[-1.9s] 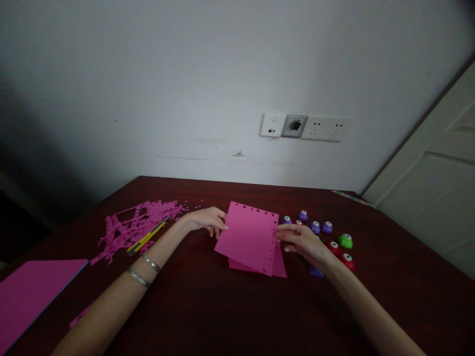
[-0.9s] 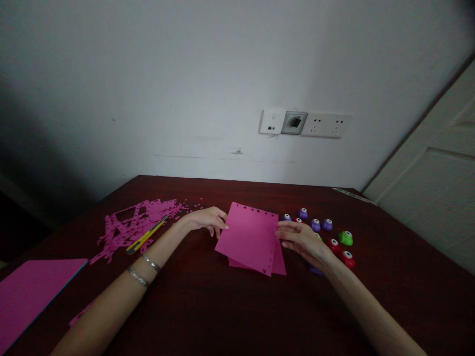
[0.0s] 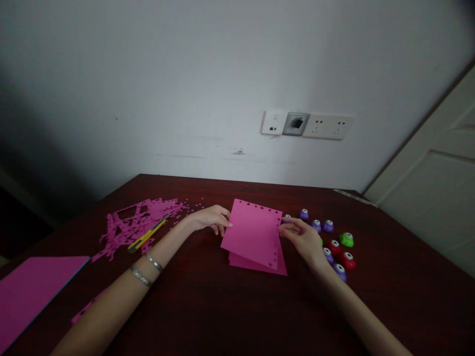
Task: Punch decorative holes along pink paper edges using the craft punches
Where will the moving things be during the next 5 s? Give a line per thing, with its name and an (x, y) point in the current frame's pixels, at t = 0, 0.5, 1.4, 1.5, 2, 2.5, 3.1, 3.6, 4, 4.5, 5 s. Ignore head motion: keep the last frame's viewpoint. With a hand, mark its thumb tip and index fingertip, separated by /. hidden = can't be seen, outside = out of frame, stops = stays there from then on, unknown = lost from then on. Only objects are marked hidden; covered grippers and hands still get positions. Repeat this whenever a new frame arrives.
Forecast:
pink paper sheet with punched edges: (253, 231) (252, 227) (249, 217) (249, 216) (248, 218) (249, 216) (263, 233) (259, 248) stops
left hand: (232, 227)/(234, 226) (231, 223)/(233, 222) (230, 217)/(229, 215) (230, 217)/(230, 216) (230, 218)/(229, 216) (230, 219)/(230, 216) (269, 239)/(268, 232) (265, 237)/(269, 244) (266, 238)/(272, 245) (264, 237)/(268, 247) (263, 238)/(263, 247)
right hand: (279, 228)/(282, 221) (282, 225)/(280, 216) (273, 247)/(271, 242) (273, 246)/(273, 240) (281, 232)/(279, 234) (276, 249)/(270, 239) (275, 233)/(272, 237) (270, 239)/(268, 239) (269, 235)/(267, 240) (266, 239)/(267, 243) (265, 242)/(266, 245)

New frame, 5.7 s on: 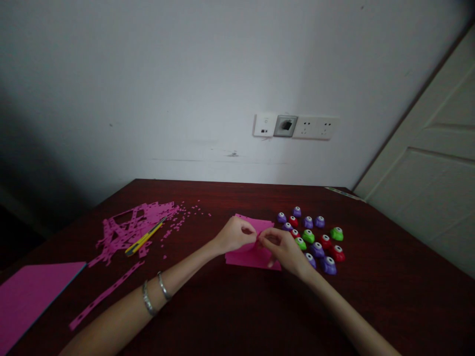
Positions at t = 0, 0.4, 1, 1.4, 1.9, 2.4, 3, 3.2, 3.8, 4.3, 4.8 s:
pink paper sheet with punched edges: (252, 248) (249, 248) (246, 246) (245, 243) (245, 241) (245, 240) (248, 238) (248, 237) (247, 239) stops
left hand: (255, 237)/(258, 243) (256, 238)/(258, 243) (257, 237)/(259, 241) (247, 230)/(249, 230) (235, 235)/(231, 213) (234, 235)/(233, 219) (232, 215)/(230, 216) stops
right hand: (258, 238)/(259, 244) (257, 239)/(258, 244) (268, 233)/(268, 238) (305, 225)/(306, 230) (282, 250)/(281, 254) (280, 265)/(282, 266) (290, 261)/(281, 260) (286, 237)/(281, 238) (272, 233)/(267, 231) stops

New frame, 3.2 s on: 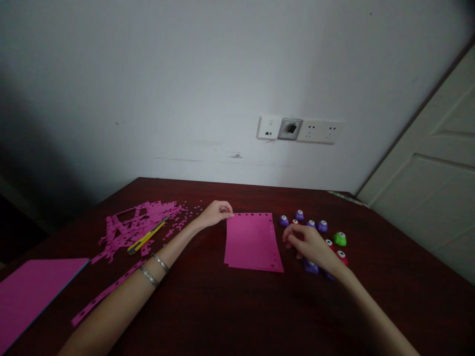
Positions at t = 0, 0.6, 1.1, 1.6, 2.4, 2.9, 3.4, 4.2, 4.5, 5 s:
pink paper sheet with punched edges: (251, 239) (250, 241) (250, 243) (250, 245) (249, 246) (240, 258) stops
left hand: (235, 216)/(231, 215) (234, 217)/(232, 216) (234, 218)/(233, 217) (235, 219)/(233, 218) (235, 216)/(233, 213) (262, 238)/(262, 245) (259, 245)/(260, 251) stops
right hand: (289, 240)/(284, 241) (275, 235)/(270, 234) (275, 237)/(271, 236) (277, 236)/(273, 236) (274, 236)/(274, 234) (264, 240)/(265, 240) (265, 245)/(263, 244) (262, 243)/(264, 241) stops

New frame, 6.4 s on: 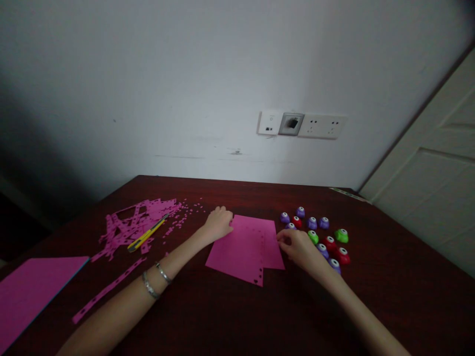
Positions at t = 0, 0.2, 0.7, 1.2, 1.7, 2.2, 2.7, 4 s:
pink paper sheet with punched edges: (238, 251) (238, 251) (238, 251) (242, 249) (253, 234) (258, 229) (254, 241) (254, 243)
bunch of colorful craft punches: (313, 237) (313, 237) (313, 237) (313, 237) (313, 237) (313, 237) (313, 237) (308, 220)
left hand: (231, 226)/(232, 223) (228, 227)/(225, 217) (227, 231)/(224, 222) (228, 224)/(223, 222) (230, 210)/(229, 205) (236, 220)/(235, 224) (236, 225)/(229, 231) (293, 236)/(296, 202)
right hand: (283, 242)/(276, 242) (286, 243)/(276, 242) (286, 241)/(277, 241) (280, 240)/(272, 237) (276, 231)/(275, 234) (281, 228)/(279, 228) (285, 228)/(282, 223) (301, 238)/(316, 206)

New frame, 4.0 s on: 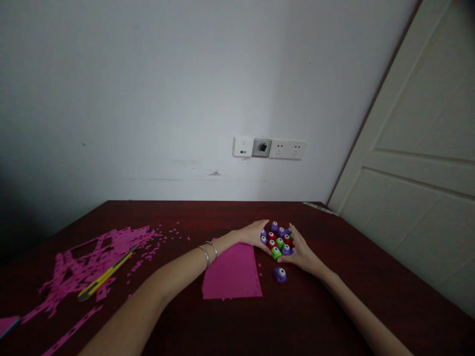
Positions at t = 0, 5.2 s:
bunch of colorful craft punches: (277, 240) (222, 206)
left hand: (270, 257)/(271, 221) (216, 249)/(218, 239)
right hand: (278, 258)/(290, 223) (268, 280)/(263, 276)

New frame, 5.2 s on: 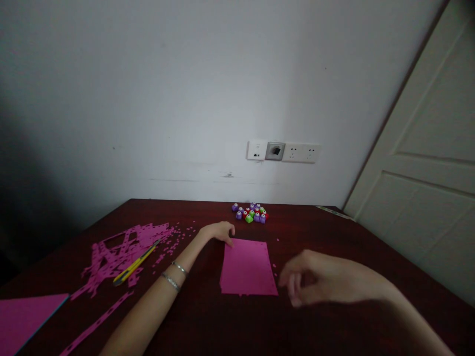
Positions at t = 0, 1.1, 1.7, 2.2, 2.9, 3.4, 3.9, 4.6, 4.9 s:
pink paper sheet with punched edges: (248, 265) (247, 265) (245, 228) (251, 226) (259, 223) (256, 218) (256, 216) (250, 218) (247, 224)
stack of pink paper sheets: (248, 277) (247, 270) (243, 231) (244, 225) (233, 222) (232, 213) (232, 213) (246, 207) (247, 215)
left hand: (232, 247)/(234, 238) (232, 243)/(236, 235) (230, 211)/(233, 208) (237, 224)/(240, 228) (234, 215)/(237, 218) (230, 208)/(233, 210) (230, 209)/(234, 210) (237, 212)/(237, 208) (238, 218)/(236, 211)
right hand: (287, 277)/(282, 274) (259, 253)/(257, 240) (261, 229)/(261, 234) (265, 227)/(266, 231) (274, 223)/(275, 226) (270, 221)/(269, 220) (270, 218)/(269, 217) (262, 222)/(268, 220) (259, 227)/(262, 220)

